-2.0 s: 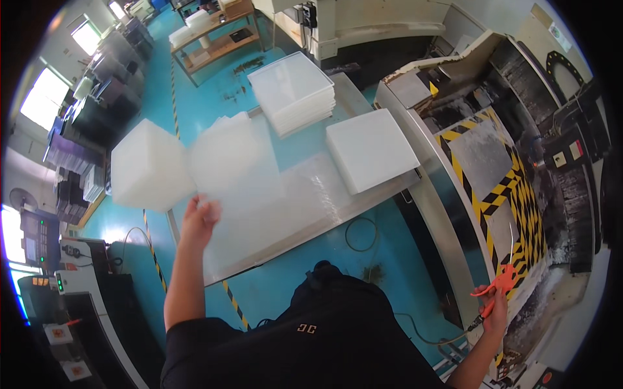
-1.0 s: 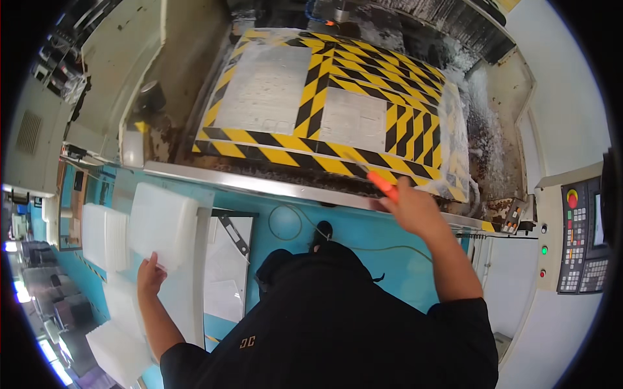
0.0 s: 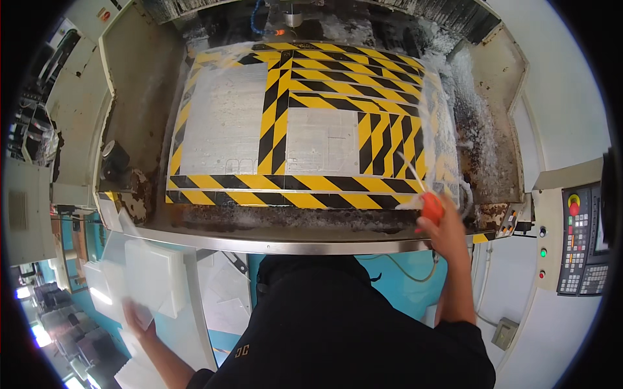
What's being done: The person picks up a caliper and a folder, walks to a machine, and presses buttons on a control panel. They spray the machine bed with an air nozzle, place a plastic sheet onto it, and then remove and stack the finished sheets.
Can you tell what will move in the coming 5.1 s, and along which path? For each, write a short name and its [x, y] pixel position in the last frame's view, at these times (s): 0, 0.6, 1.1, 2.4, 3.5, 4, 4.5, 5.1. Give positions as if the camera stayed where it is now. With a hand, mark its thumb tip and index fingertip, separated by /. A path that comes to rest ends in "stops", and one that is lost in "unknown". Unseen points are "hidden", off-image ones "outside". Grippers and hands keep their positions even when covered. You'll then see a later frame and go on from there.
orange air blow gun: [431, 207] [449, 249] stops
translucent plastic sheet: [131, 263] [322, 141] [321, 140] [323, 141] [315, 141] [321, 141] [318, 130] [357, 136]
left hand: [124, 307]/[127, 295] [285, 153]/[281, 146] [283, 169]/[293, 143] [282, 171]/[291, 147] [267, 165]/[280, 141] [275, 167]/[285, 142] [269, 148]/[282, 130] [368, 147]/[368, 135]
right hand: [428, 211]/[442, 193] [358, 151]/[360, 146] [355, 152]/[361, 149] [354, 156]/[360, 152] [508, 234]/[498, 226] [500, 210]/[508, 216] [328, 320]/[327, 327] [343, 342]/[344, 338]

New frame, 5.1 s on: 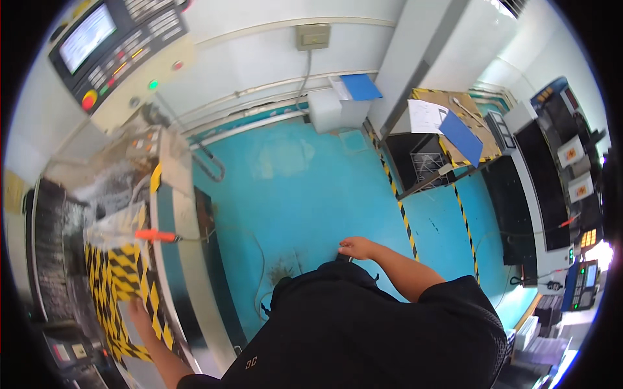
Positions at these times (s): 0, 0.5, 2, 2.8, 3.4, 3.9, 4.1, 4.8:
orange air blow gun: [567, 223] [567, 223] [567, 223] [567, 223] [570, 224] [528, 238] [554, 210] [557, 180]
left hand: [138, 299]/[135, 296] [321, 243]/[313, 248] [449, 199]/[441, 198] [491, 183]/[485, 183] [497, 191]/[491, 191] [502, 185]/[497, 186] [509, 165]/[506, 165] [504, 139]/[503, 139]
right hand: [340, 250]/[342, 246] [407, 284]/[405, 289] [466, 266]/[459, 272] [503, 237]/[491, 241] [567, 222]/[569, 222] [528, 237]/[529, 247] [555, 212]/[552, 214] [558, 179]/[556, 183]

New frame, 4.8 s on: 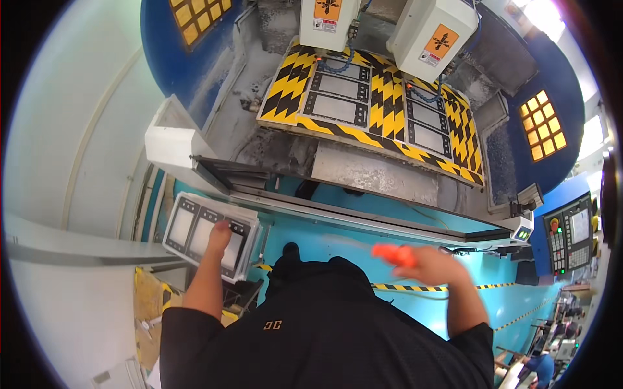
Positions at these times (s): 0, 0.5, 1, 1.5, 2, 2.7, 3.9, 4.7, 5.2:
orange air blow gun: [394, 255] [382, 105] [400, 106] [375, 99] [400, 135] [389, 124] [345, 90] [366, 87] [402, 138]
left hand: [228, 229]/[230, 222] [223, 251]/[217, 231] [222, 250]/[216, 233] [222, 250]/[215, 233] [220, 249]/[213, 231] [218, 253]/[211, 237] [219, 249]/[213, 235] stops
right hand: [392, 274]/[396, 259] [389, 125]/[406, 118] [402, 127]/[418, 125] [380, 116]/[395, 113] [406, 155]/[421, 150] [391, 140]/[406, 140] [343, 107]/[359, 116] [363, 100]/[377, 110] [403, 151]/[416, 150]

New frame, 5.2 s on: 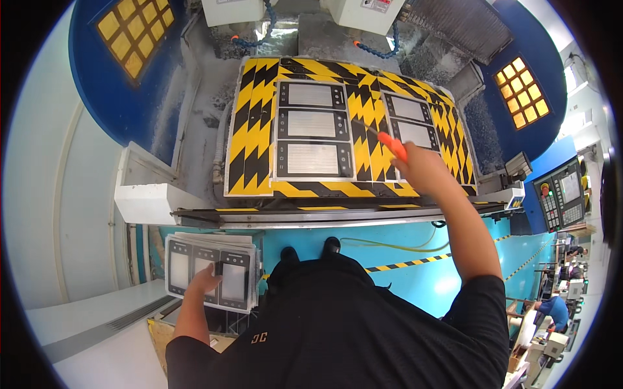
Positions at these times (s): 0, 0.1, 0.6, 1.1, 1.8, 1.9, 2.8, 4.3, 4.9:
orange air blow gun: [393, 146] [396, 195] [479, 213] [493, 203] [474, 168] [482, 167] [457, 125] [425, 171] [411, 206]
left hand: [221, 278]/[209, 266] [220, 277]/[209, 265] [218, 271]/[208, 266] [218, 270]/[208, 267] [215, 271]/[207, 263] [215, 271]/[206, 262] [217, 271]/[207, 261] [232, 272]/[221, 264] [304, 213]/[304, 203]
right hand: [396, 161]/[409, 155] [406, 207]/[420, 198] [484, 234]/[496, 222] [491, 218]/[499, 214] [471, 182]/[478, 182] [481, 181]/[487, 181] [453, 137]/[459, 148] [421, 187]/[433, 179] [425, 208]/[430, 199]

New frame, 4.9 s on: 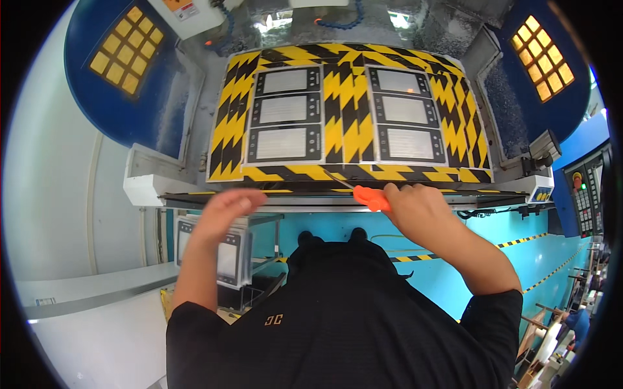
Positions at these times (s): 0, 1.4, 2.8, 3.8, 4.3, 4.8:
orange air blow gun: [372, 198] [379, 156] [490, 200] stops
left hand: [248, 203]/[259, 193] [247, 151]/[248, 151] [246, 151]/[251, 151] stops
right hand: [394, 201]/[402, 191] [383, 169]/[392, 157] [325, 118]/[331, 133] [333, 120]/[327, 141] [333, 123]/[331, 140] [321, 142]/[326, 142]

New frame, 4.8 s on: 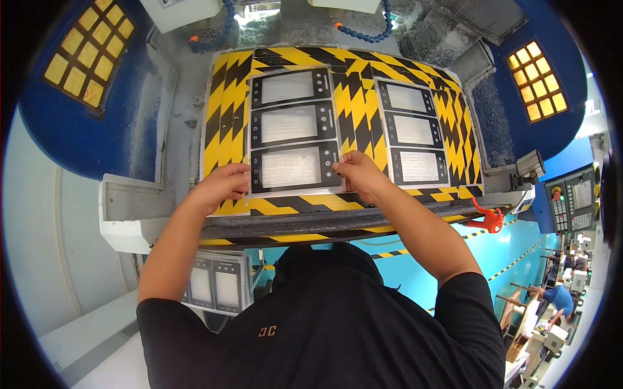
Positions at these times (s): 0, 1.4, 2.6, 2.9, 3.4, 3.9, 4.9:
orange air blow gun: [492, 220] [492, 220] [492, 220] [492, 220] [492, 220] [488, 220] [289, 343]
set of three black-bordered clear panels: [292, 124] [285, 127] outside outside outside outside [187, 288]
clear plastic offcut frame: hidden [285, 74] [280, 290] [309, 319] [265, 332] [265, 332] hidden
left hand: [248, 175]/[250, 171] [248, 183]/[254, 165] outside outside outside outside [222, 295]/[221, 292]
right hand: [333, 165]/[336, 164] [301, 38]/[315, 52] [298, 257]/[294, 259] [321, 286]/[319, 288] [332, 339]/[330, 335] [471, 185]/[482, 174] [336, 290]/[338, 275]

